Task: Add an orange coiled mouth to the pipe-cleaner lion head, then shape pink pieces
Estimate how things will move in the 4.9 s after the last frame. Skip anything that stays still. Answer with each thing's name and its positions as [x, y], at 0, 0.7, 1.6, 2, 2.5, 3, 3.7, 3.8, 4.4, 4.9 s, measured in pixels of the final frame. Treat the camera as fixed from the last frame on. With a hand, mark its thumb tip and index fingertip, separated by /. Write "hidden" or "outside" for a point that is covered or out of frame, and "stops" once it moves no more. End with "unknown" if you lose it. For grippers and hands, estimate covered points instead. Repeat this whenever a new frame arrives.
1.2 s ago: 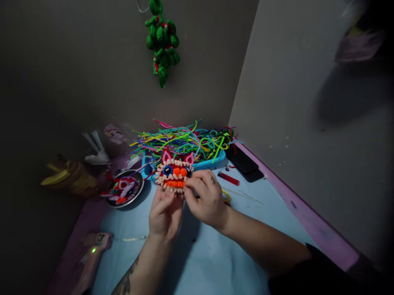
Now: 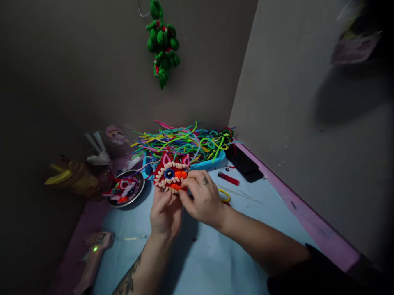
left hand: [172, 188]/[165, 173] [163, 180]/[158, 173] [167, 181]/[164, 176] [169, 183]/[166, 176] [169, 182]/[165, 177] [169, 182]/[167, 177] [174, 192]/[166, 175] [176, 192]/[167, 175] [178, 189]/[167, 176] [172, 187]/[165, 173]
right hand: [182, 188]/[182, 189] [178, 192]/[180, 187] [185, 185]/[183, 190] [186, 184]/[182, 188] [184, 186]/[179, 189] [183, 190]/[171, 194] [185, 188]/[173, 188] [185, 187]/[173, 187] [182, 187]/[175, 187] [199, 183]/[193, 180]

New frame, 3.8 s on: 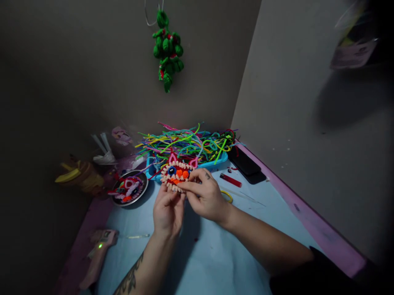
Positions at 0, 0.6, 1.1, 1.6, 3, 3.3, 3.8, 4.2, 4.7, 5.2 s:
red pipe-cleaner lion head: [179, 173] [177, 173] [178, 174] [175, 174] [155, 169] [162, 171] [157, 171] [170, 174] [176, 175] [173, 188]
orange coiled pipe-cleaner mouth: [176, 182] [179, 183] [177, 184] [174, 184] [154, 179] [161, 182] [157, 181] [177, 184] [186, 190] [189, 187]
left hand: [179, 191]/[171, 175] [181, 188]/[171, 176] [176, 186]/[169, 172] [173, 188]/[166, 172] [154, 183]/[143, 165] [160, 187]/[149, 169] [146, 184]/[147, 167] [167, 188]/[162, 171] [166, 185]/[169, 171] [159, 193]/[163, 180]
right hand: [188, 187]/[177, 186] [185, 186]/[179, 186] [202, 182]/[196, 179] [193, 195]/[178, 190] [183, 196]/[172, 186] [181, 197]/[170, 186] [184, 190]/[179, 189] [184, 190]/[182, 185] [186, 191]/[185, 190] [185, 189]/[188, 181]

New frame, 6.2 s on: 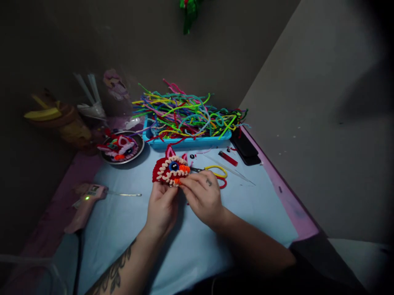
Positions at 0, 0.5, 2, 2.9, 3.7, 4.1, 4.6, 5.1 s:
left hand: [181, 184]/[172, 170] [182, 187]/[173, 171] [172, 185]/[167, 184] [171, 185]/[168, 182] [180, 191]/[170, 194] [181, 193]/[171, 175] [181, 194]/[170, 170] [186, 198]/[174, 174]

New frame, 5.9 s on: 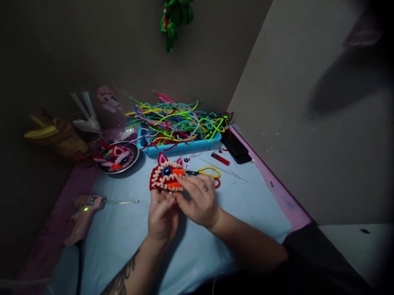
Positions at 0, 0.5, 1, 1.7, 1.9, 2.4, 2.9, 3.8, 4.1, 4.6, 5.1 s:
red pipe-cleaner lion head: [167, 174] [167, 173] [168, 175] [169, 174] [167, 174] [163, 174] [164, 174] [165, 174] [138, 167] [90, 166] [156, 170]
orange coiled pipe-cleaner mouth: [174, 185] [168, 185] [168, 186] [167, 186] [167, 185] [162, 185] [163, 186] [165, 186] [137, 178] [95, 183] [158, 183]
left hand: [174, 196]/[165, 181] [162, 184]/[160, 173] [162, 183]/[162, 174] [161, 181]/[159, 173] [162, 182]/[157, 174] [151, 180]/[153, 172] [159, 182]/[154, 172] [160, 184]/[154, 172] [130, 178]/[125, 167] [83, 183]/[85, 168] [150, 188]/[150, 168]
right hand: [179, 191]/[178, 181] [178, 190]/[179, 184] [177, 193]/[176, 188] [176, 193]/[175, 189] [177, 192]/[174, 190] [182, 189]/[179, 188] [179, 191]/[176, 188] [177, 194]/[176, 188] [186, 187]/[185, 182] [178, 191]/[176, 189] [173, 190]/[172, 190]

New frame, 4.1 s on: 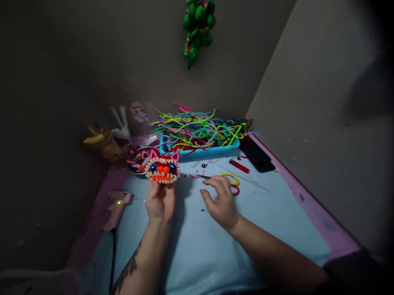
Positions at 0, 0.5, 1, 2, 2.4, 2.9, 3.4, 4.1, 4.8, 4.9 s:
red pipe-cleaner lion head: [163, 168] [128, 164] [178, 171] [187, 178] [187, 174] [187, 173] [194, 179] [195, 181] [182, 176] [181, 176]
orange coiled pipe-cleaner mouth: [161, 178] [131, 178] [180, 182] [197, 189] [189, 186] [190, 183] [191, 189] [190, 189] [179, 185] [178, 185]
left hand: [156, 177]/[152, 167] [123, 177]/[125, 166] [173, 186]/[173, 169] [197, 191]/[188, 177] [187, 187]/[181, 177] [190, 185]/[184, 177] [189, 186]/[187, 172] [186, 181]/[186, 173] [172, 179]/[174, 173] [172, 179]/[174, 173]
right hand: [205, 189]/[204, 184] [198, 192]/[195, 190] [193, 191]/[192, 191] [202, 192]/[198, 189] [195, 200]/[191, 186] [192, 196]/[190, 184] [208, 184]/[207, 170] [213, 190]/[206, 169] [190, 204]/[185, 192] [191, 204]/[185, 192]

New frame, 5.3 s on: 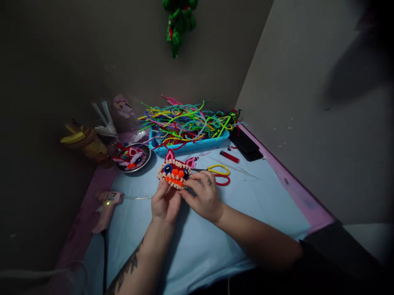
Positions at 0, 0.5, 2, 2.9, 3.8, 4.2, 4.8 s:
left hand: [167, 177]/[169, 169] [171, 179]/[170, 171] [185, 186]/[177, 174] [173, 180]/[171, 166] [182, 186]/[174, 171] [176, 183]/[173, 170] [160, 179]/[162, 165]
right hand: [182, 189]/[182, 184] [181, 189]/[183, 186] [186, 186]/[183, 182] [186, 188]/[188, 183] [187, 187]/[186, 185] [189, 193]/[186, 185] [192, 193]/[189, 179]

